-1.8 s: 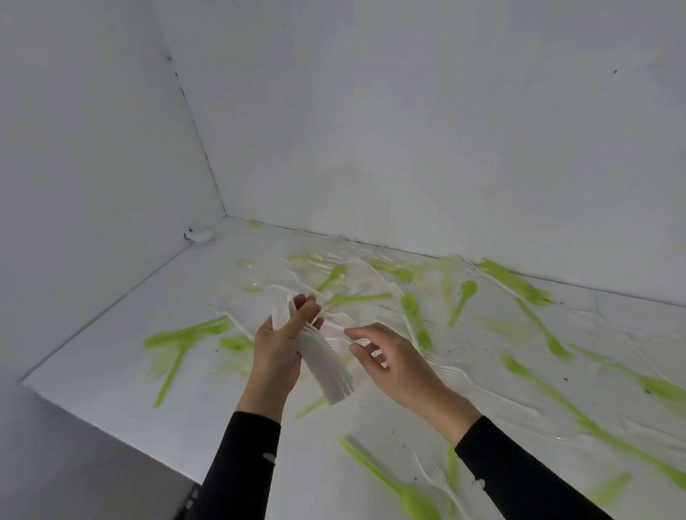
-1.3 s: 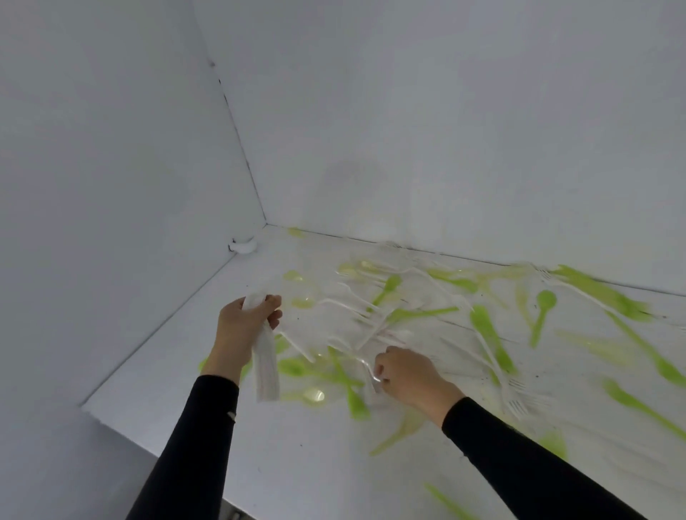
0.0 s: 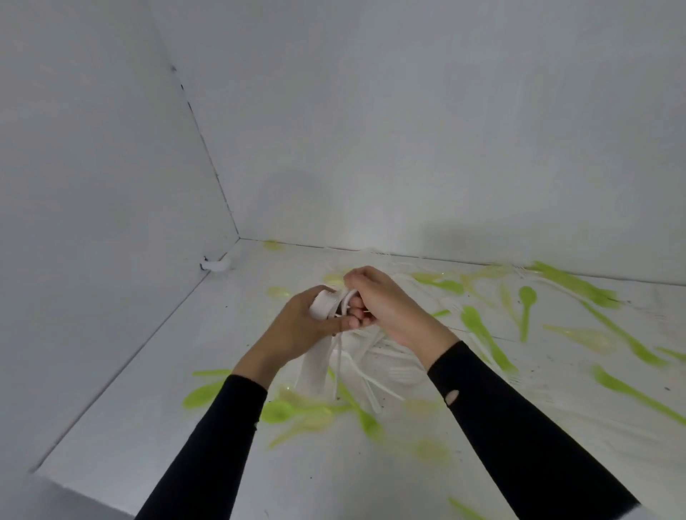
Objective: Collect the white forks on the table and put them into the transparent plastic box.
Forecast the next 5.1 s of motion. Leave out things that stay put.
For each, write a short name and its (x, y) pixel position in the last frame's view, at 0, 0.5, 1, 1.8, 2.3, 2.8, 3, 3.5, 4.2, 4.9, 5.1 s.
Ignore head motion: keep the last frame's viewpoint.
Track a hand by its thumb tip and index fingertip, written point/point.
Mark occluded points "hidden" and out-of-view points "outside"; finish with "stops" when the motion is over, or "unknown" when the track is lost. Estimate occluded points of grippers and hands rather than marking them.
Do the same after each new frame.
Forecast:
stack of white plastic forks: (319, 343) (276, 356) (439, 332) outside outside outside outside outside outside outside outside
white plastic fork: (341, 335) (289, 334) (456, 318) outside outside outside hidden hidden hidden hidden hidden
white plastic spoon: hidden (357, 352) (522, 322) outside hidden hidden hidden hidden outside outside outside
left hand: (358, 323)/(345, 311) (304, 316)/(291, 312) (477, 309)/(461, 291) outside outside unknown
right hand: (349, 278)/(343, 281) (352, 342)/(358, 333) (511, 274)/(522, 281) outside unknown

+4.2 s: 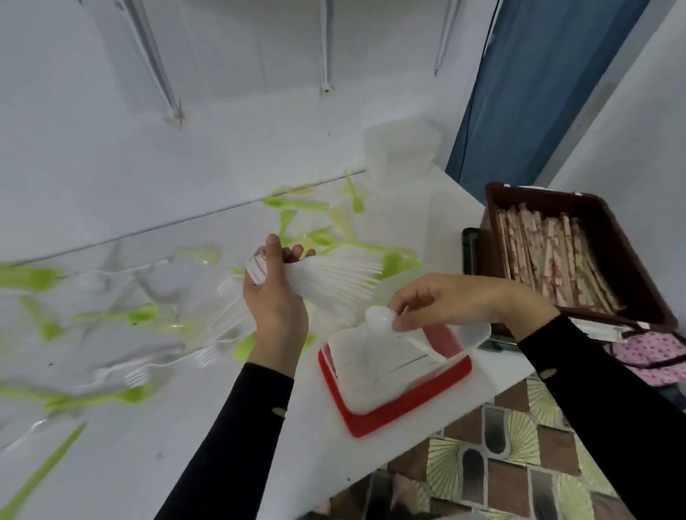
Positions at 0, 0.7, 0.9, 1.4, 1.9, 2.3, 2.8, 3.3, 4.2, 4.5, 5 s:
stack of white plastic forks: (316, 279) (335, 285) (334, 284) (342, 285) (340, 285) (340, 284) (364, 266) (371, 267) (373, 239) (365, 230) (393, 323)
white plastic spoon: (405, 333) (395, 380) (395, 380) hidden hidden hidden hidden hidden hidden hidden hidden
left hand: (275, 238)/(280, 250) (306, 252)/(298, 257) (306, 252)/(299, 256) (320, 250)/(312, 256) (320, 250)/(312, 257) (326, 249)/(307, 247) (347, 220)/(331, 221) (337, 228)/(337, 223) (379, 232)/(378, 228) (373, 226)/(358, 217) (392, 341)/(394, 307)
right hand: (394, 325)/(388, 329) (379, 384)/(365, 389) (377, 387)/(386, 385) (374, 376)/(367, 396) (375, 373)/(360, 393) (368, 363)/(363, 367) (377, 261)/(363, 235) (377, 280)/(361, 248) (397, 268)/(359, 230) (398, 210)/(367, 220) (418, 186)/(405, 192)

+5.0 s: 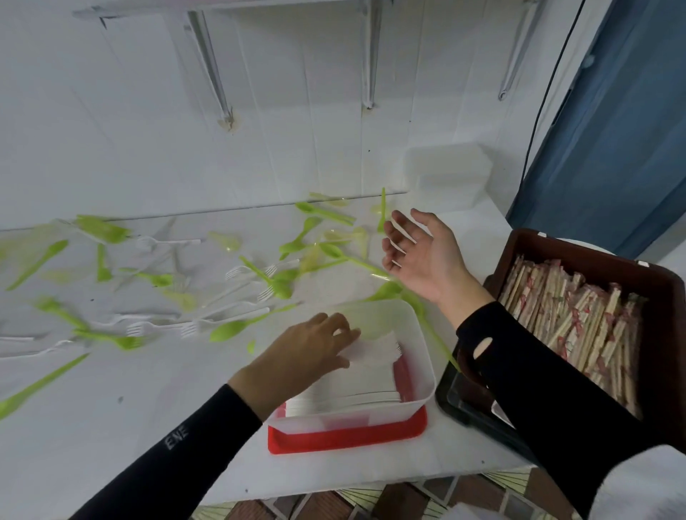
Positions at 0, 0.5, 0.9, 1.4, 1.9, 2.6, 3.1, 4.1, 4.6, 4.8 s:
stack of white plastic forks: (348, 352) (342, 350) (340, 346) (333, 346) hidden hidden hidden hidden hidden hidden
bunch of white plastic forks: hidden hidden hidden hidden hidden (142, 275) (228, 277) (210, 274) (171, 252) (175, 249)
white plastic fork: hidden hidden hidden hidden (242, 271) (231, 243) (291, 263) (305, 259) (269, 227) (268, 227)
left hand: (343, 370)/(354, 336) (332, 376)/(334, 358) (343, 347)/(335, 341) (261, 316)/(258, 314) (185, 337)/(200, 324) (141, 251)/(135, 252) (250, 265)/(241, 268) (225, 262)/(218, 267) (172, 227)/(176, 228) (177, 214)/(184, 216)
right hand: (404, 214)/(389, 218) (391, 222)/(377, 226) (381, 233)/(374, 232) (340, 277)/(329, 280) (265, 287)/(257, 281) (243, 234)/(250, 226) (270, 241)/(264, 237) (300, 262)/(302, 261) (274, 234)/(285, 234) (268, 233)/(274, 230)

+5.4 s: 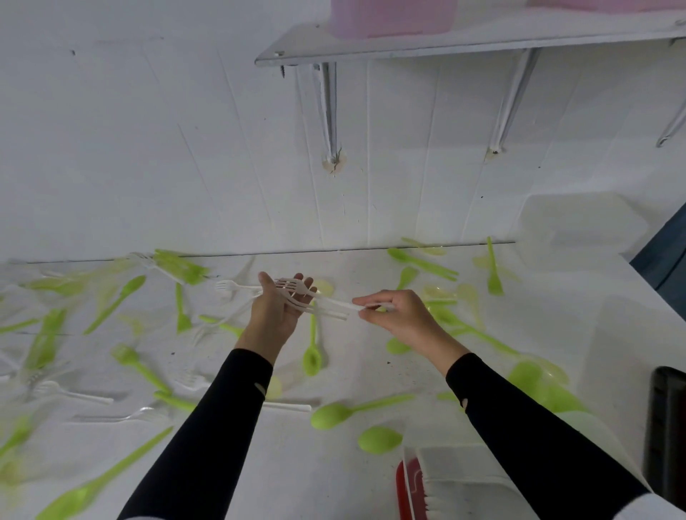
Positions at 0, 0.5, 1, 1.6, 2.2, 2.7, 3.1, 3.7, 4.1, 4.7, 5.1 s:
bunch of white plastic forks: (300, 302) (272, 311) (135, 410) (63, 471) (98, 406) (108, 408) (54, 381) (89, 387) (125, 383) (141, 354) (169, 341)
white plastic fork: (270, 405) (270, 405) (270, 405) (228, 404) hidden hidden hidden hidden hidden hidden hidden
white plastic fork: hidden hidden hidden hidden (207, 389) (192, 382) (160, 343) (105, 397) (135, 385) hidden hidden
white plastic fork: hidden hidden hidden (241, 322) (241, 322) (241, 322) (241, 322) (241, 322) (241, 322) (263, 326) (253, 297)
left hand: (264, 273)/(291, 279) (236, 259)/(251, 273) (119, 328)/(120, 360) (73, 391)/(88, 406) (129, 401)/(121, 394) (130, 404)/(127, 408) (105, 347)/(91, 354) (89, 330)/(123, 327) (131, 326)/(162, 337) (182, 313)/(162, 326) (187, 326)/(177, 330)
right hand: (362, 311)/(354, 299) (356, 320)/(364, 312) (253, 364)/(250, 365) (253, 461)/(244, 433) (208, 355)/(206, 344) (189, 373)/(195, 363) (166, 332)/(163, 328) (105, 340)/(108, 339) (140, 351)/(137, 348) (268, 346)/(283, 337) (274, 273)/(271, 270)

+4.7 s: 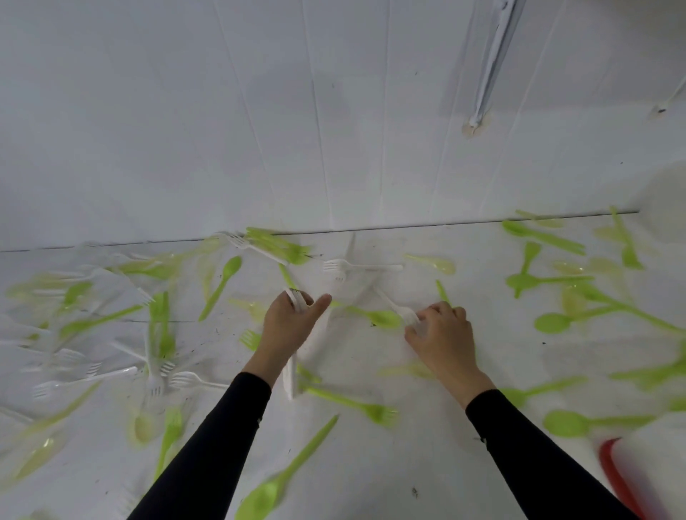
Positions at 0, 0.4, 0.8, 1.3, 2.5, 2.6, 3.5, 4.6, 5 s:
bunch of white plastic forks: (294, 341) (307, 325) (271, 320) (271, 320) (370, 382) (371, 389) (344, 452) (122, 514) (54, 514)
white plastic fork: (397, 307) (425, 278) (325, 294) hidden hidden hidden hidden hidden hidden
white plastic fork: (362, 266) (362, 266) (362, 266) (347, 265) (413, 383) (435, 379) (362, 433) (168, 476) hidden
left hand: (329, 296)/(308, 310) (322, 309)/(312, 313) (281, 276)/(289, 277) (266, 268)/(273, 269) (352, 320)/(370, 336) (358, 329)/(364, 340) (341, 398)/(341, 387) (72, 451)/(127, 425) (12, 455)/(22, 455)
right hand: (409, 328)/(419, 318) (448, 251)/(454, 248) (378, 256)/(370, 254) (362, 266)/(354, 262) (395, 376)/(404, 377) (416, 359)/(420, 363) (368, 472)/(348, 441) (106, 458)/(115, 458) (104, 467)/(99, 453)

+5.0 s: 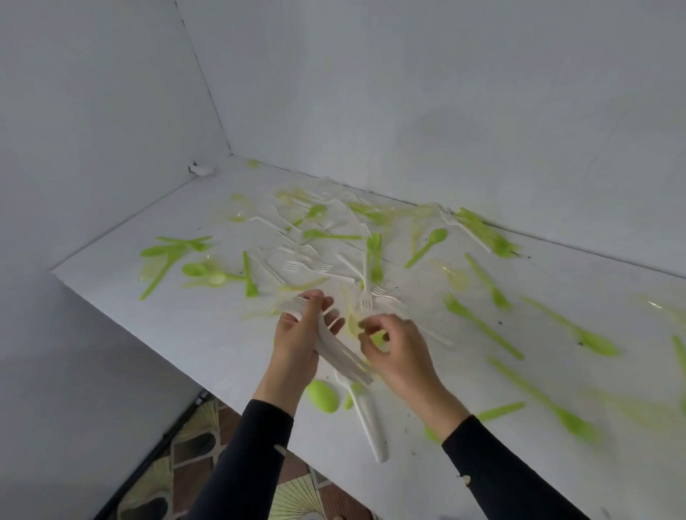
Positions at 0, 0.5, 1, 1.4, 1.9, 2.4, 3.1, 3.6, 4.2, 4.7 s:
bunch of white plastic forks: (330, 343) (304, 332) (320, 322) (370, 316) (399, 314) (418, 324) (340, 333) (309, 307) (305, 279) (280, 276)
white plastic fork: (364, 418) (366, 411) (391, 363) (413, 294) (445, 308) (459, 327) (422, 295) hidden hidden hidden
white plastic fork: (416, 324) (416, 324) hidden hidden hidden hidden hidden (415, 323) (339, 271) hidden
left hand: (321, 293)/(324, 296) (308, 290)/(310, 286) (306, 276)/(322, 277) (361, 281)/(370, 269) (381, 281)/(398, 270) (403, 295)/(408, 284) (326, 293)/(331, 282) (300, 267)/(304, 257) (306, 230)/(324, 231) (281, 233)/(292, 233)
right hand: (361, 332)/(358, 322) (338, 370)/(346, 357) (366, 318)/(367, 321) (406, 280)/(400, 280) (409, 302)/(407, 296) (417, 326)/(415, 318) (415, 290)/(412, 300) (393, 308)/(396, 291) (330, 240)/(336, 232) (349, 241)/(347, 240)

